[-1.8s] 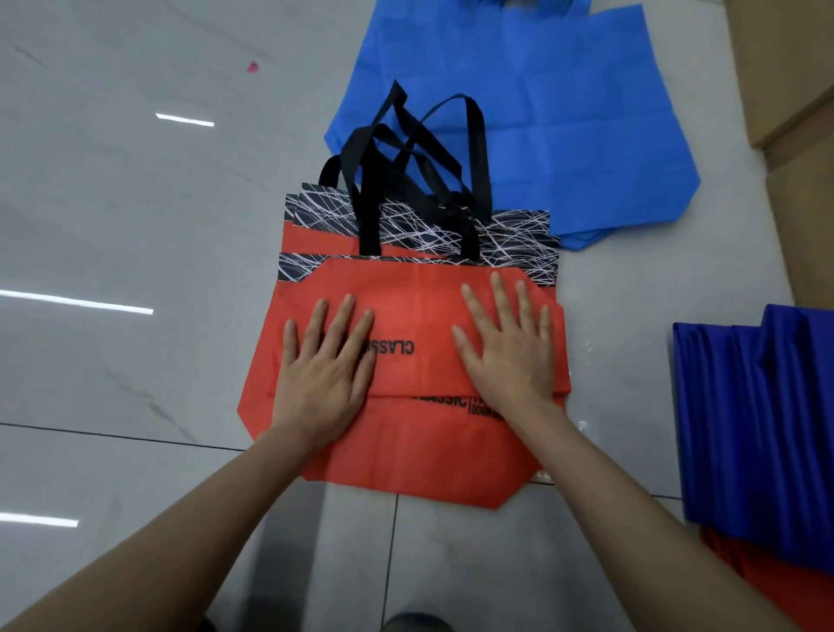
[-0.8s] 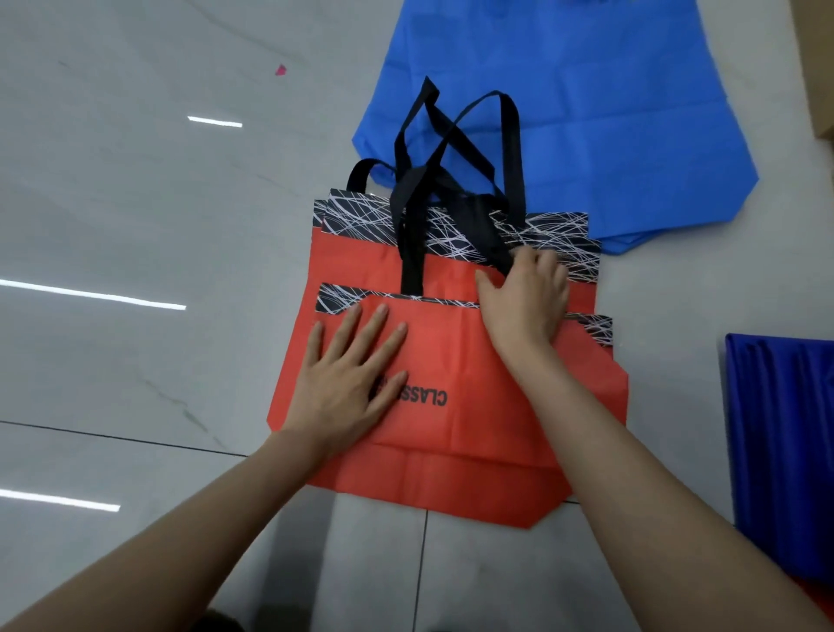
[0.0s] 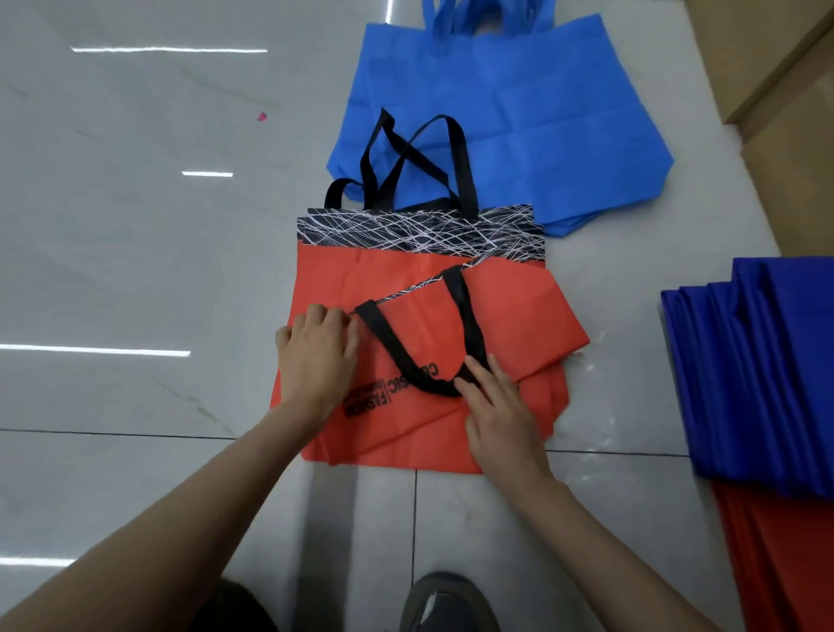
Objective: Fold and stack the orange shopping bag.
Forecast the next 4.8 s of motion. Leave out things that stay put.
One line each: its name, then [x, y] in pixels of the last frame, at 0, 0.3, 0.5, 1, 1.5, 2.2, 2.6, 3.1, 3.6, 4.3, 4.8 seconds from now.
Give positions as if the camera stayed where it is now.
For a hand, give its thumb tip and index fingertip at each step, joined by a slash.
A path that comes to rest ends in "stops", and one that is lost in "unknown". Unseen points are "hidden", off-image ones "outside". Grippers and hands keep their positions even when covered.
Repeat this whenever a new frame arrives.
orange shopping bag with black handles: [437, 352] [423, 362] [414, 358] [404, 337] [414, 308] [417, 286] [421, 291] [402, 326] [430, 355] [714, 563] [762, 597]
left hand: [351, 316]/[342, 328] [404, 315]/[382, 313] [391, 314]/[391, 328] [334, 305]/[357, 277] [370, 320]/[386, 311] [398, 292]/[398, 265] [397, 293]/[396, 263] [364, 327]/[354, 303] [399, 353]/[400, 322] [799, 631]/outside [733, 594]/[752, 567]
right hand: [477, 407]/[457, 383] [477, 404]/[453, 374] [479, 415]/[443, 368] [445, 409]/[442, 363] [456, 375]/[449, 339] [449, 280]/[460, 250] [409, 263]/[418, 243] [418, 318]/[454, 301] [481, 366]/[488, 343] outside outside

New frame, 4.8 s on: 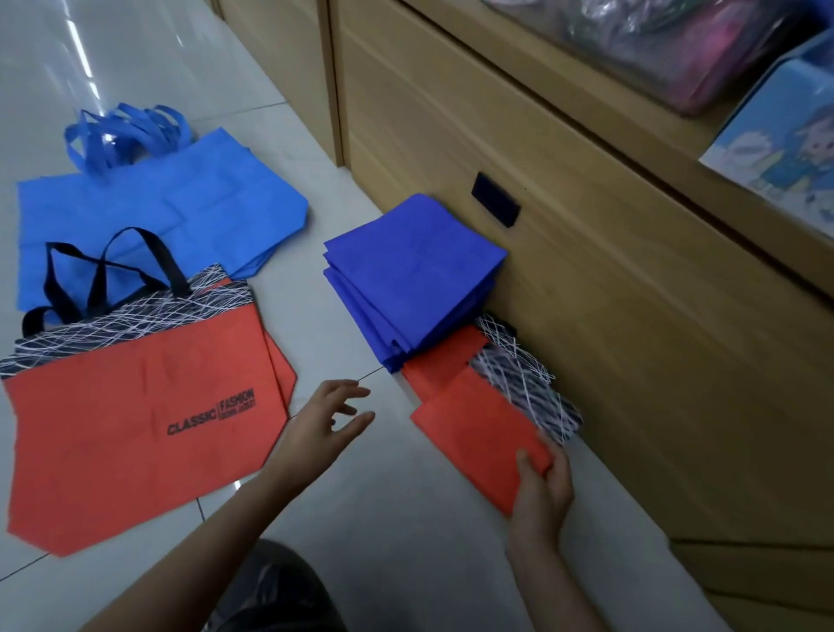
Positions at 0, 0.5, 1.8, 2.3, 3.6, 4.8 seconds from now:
orange shopping bag with black handles: [493, 424] [473, 383] [492, 379] stops
orange shopping bag with black handles: [143, 404] [143, 404] [187, 401] [202, 384] [243, 388] [247, 399]
left hand: [372, 415]/[374, 395] [345, 430]/[350, 421] [169, 510]/[159, 463] [52, 461]/[53, 461] [126, 411]/[116, 391] [123, 370]/[91, 383]
right hand: [517, 453]/[533, 429] [467, 408]/[503, 372] [244, 469]/[247, 439] [223, 423]/[236, 401] [138, 389]/[133, 368] [222, 417]/[190, 406]

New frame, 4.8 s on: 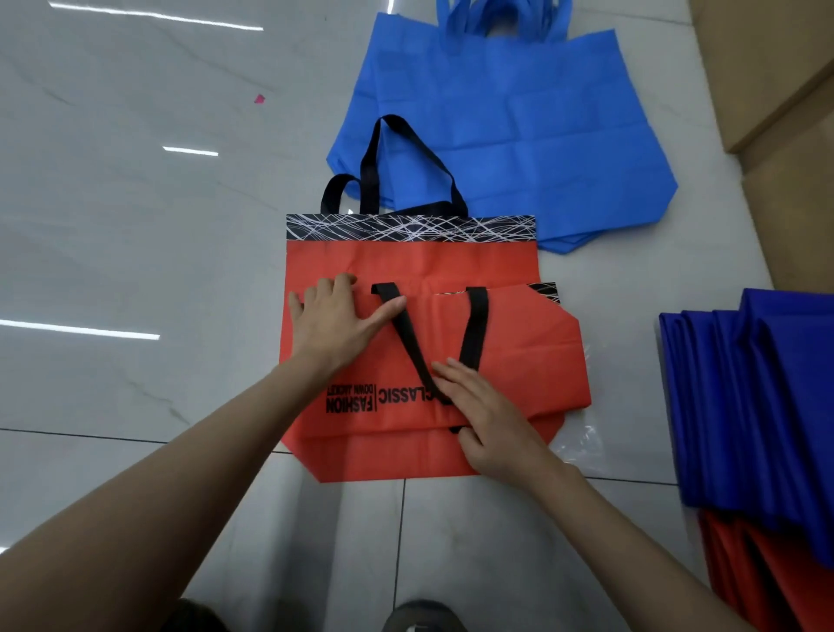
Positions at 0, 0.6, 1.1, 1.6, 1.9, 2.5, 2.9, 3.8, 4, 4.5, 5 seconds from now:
orange shopping bag with black handles: [443, 358] [435, 383] [421, 384] [417, 391] [414, 392] [406, 366] [399, 346] [435, 270] [427, 326] [386, 330] [382, 329]
left hand: [399, 299]/[355, 285] [404, 335]/[379, 302] [377, 326]/[344, 299] [360, 323]/[334, 287] [348, 271]/[362, 274] [377, 305]/[366, 311] [357, 314]/[357, 322] [385, 274]/[353, 275] [379, 306]/[355, 286] [395, 355]/[374, 320] [375, 329]/[345, 297]
right hand: [467, 421]/[433, 375] [456, 276]/[463, 313] [472, 298]/[477, 237] [478, 430]/[448, 426] [472, 439]/[446, 430] [439, 397]/[440, 372] [444, 431]/[435, 358] [473, 297]/[477, 327] [455, 301]/[498, 260] [410, 331]/[403, 301] [407, 327]/[404, 298]

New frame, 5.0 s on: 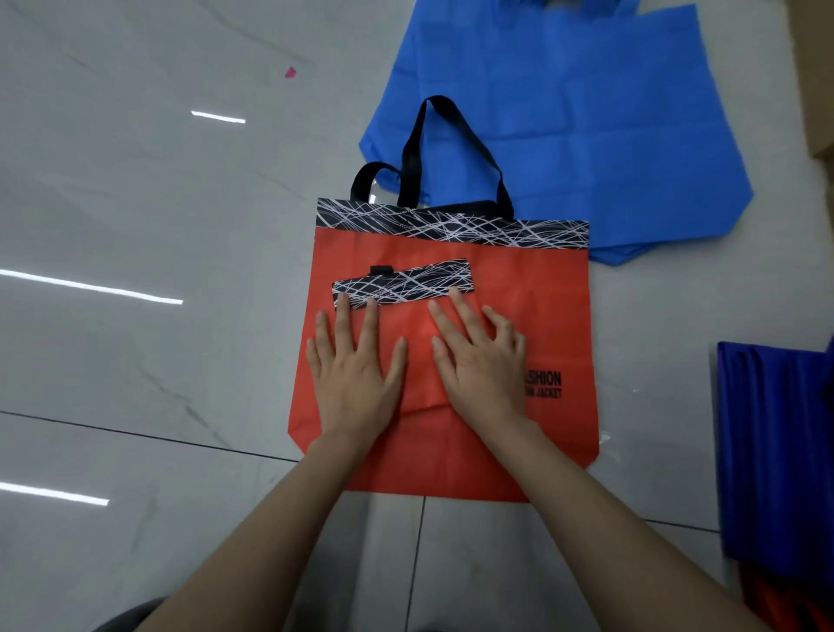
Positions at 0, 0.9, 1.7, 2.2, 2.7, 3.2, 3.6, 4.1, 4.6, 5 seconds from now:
orange shopping bag with black handles: [410, 339] [560, 400] [774, 574] [771, 572] [818, 619] stops
orange shopping bag with black handles: [437, 424] [437, 424] [437, 424] [437, 424] [437, 424] [440, 403] [438, 403] [441, 397] [415, 365] [415, 343]
left hand: [403, 338]/[372, 299] [623, 481]/[646, 422] outside [591, 605]/[629, 623] [488, 544]/[522, 542] [399, 560]/[389, 460] [365, 523]/[382, 470] [297, 410]/[307, 406] [298, 333]/[288, 350] [305, 338]/[282, 331]
right hand: [436, 337]/[435, 304] [712, 528]/[772, 478] outside outside outside [476, 562]/[483, 528] [478, 554]/[485, 539] [534, 570]/[537, 480] [547, 413]/[548, 393] [545, 337]/[559, 362]

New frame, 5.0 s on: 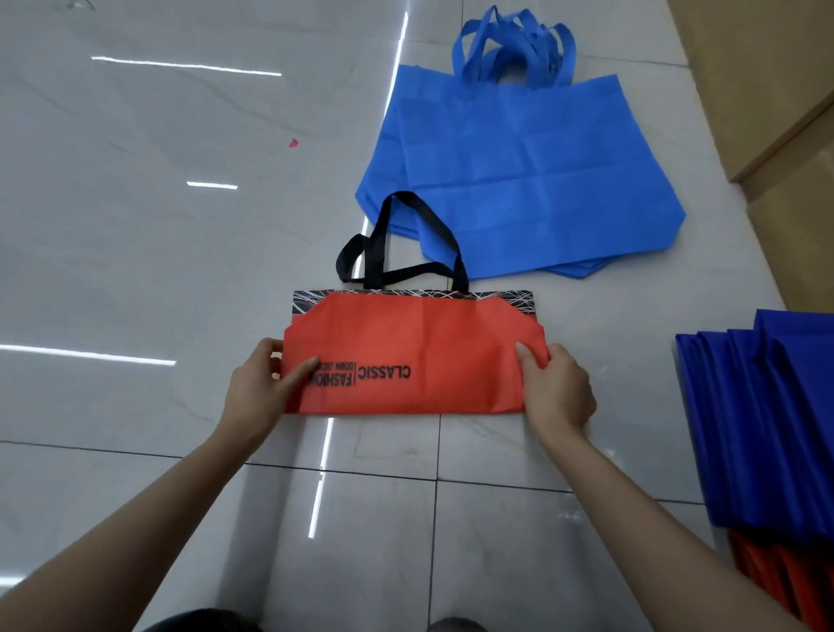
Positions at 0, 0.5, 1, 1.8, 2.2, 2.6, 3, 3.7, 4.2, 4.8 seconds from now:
orange shopping bag with black handles: [414, 354] [421, 355] [420, 353] [433, 416] [435, 402] [431, 392] [417, 399] [420, 367] [446, 306] [423, 348]
left hand: [319, 356]/[297, 354] [316, 362]/[283, 346] [424, 365]/[426, 338] [353, 396]/[340, 359] [362, 396]/[335, 365] [351, 347]/[329, 341] [400, 341]/[367, 350] [351, 364]/[370, 326] [397, 311]/[368, 325] [406, 329]/[400, 304]
right hand: [526, 341]/[542, 364] [369, 366]/[370, 336] [449, 342]/[456, 309] [449, 290]/[455, 274] [452, 424]/[433, 388] [466, 434]/[449, 398] [473, 421]/[444, 385] [468, 398]/[456, 376] [484, 342]/[485, 361] [446, 332]/[450, 302]

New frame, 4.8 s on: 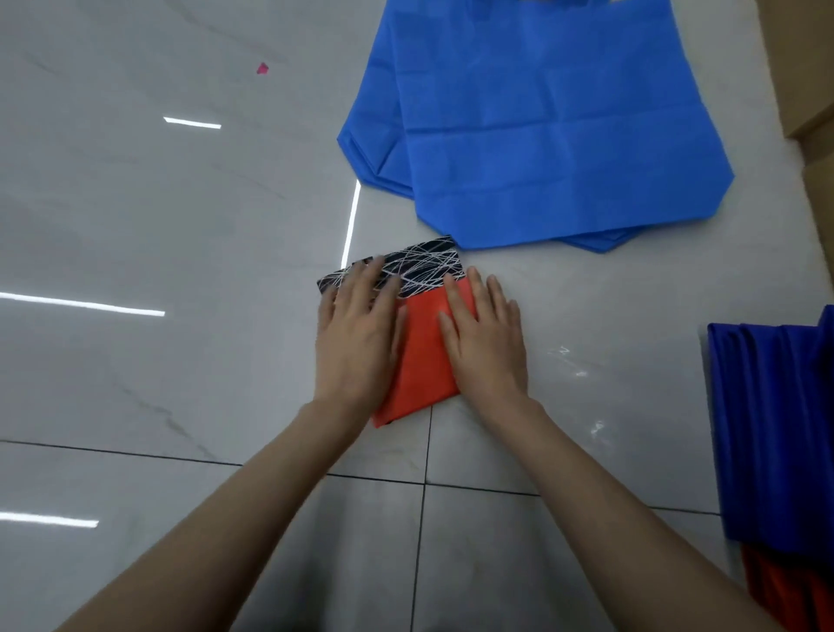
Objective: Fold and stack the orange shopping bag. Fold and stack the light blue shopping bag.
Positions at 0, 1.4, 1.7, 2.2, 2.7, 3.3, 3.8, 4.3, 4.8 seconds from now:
orange shopping bag with black handles: [414, 332] [404, 356] [447, 392] outside outside outside outside hidden hidden
light blue shopping bag: [554, 124] [554, 124] [554, 124] [554, 124] [554, 124] [554, 124] [554, 124] [554, 124] [539, 165]
left hand: [395, 309]/[389, 278] [399, 385]/[393, 339] [426, 430]/[423, 361] outside outside outside [617, 512]/[666, 528] [420, 287]/[426, 249] [435, 287]/[420, 262]
right hand: [442, 313]/[449, 276] [443, 359]/[473, 315] [488, 396]/[513, 342] outside outside outside outside [478, 269]/[488, 221] [447, 297]/[444, 273]

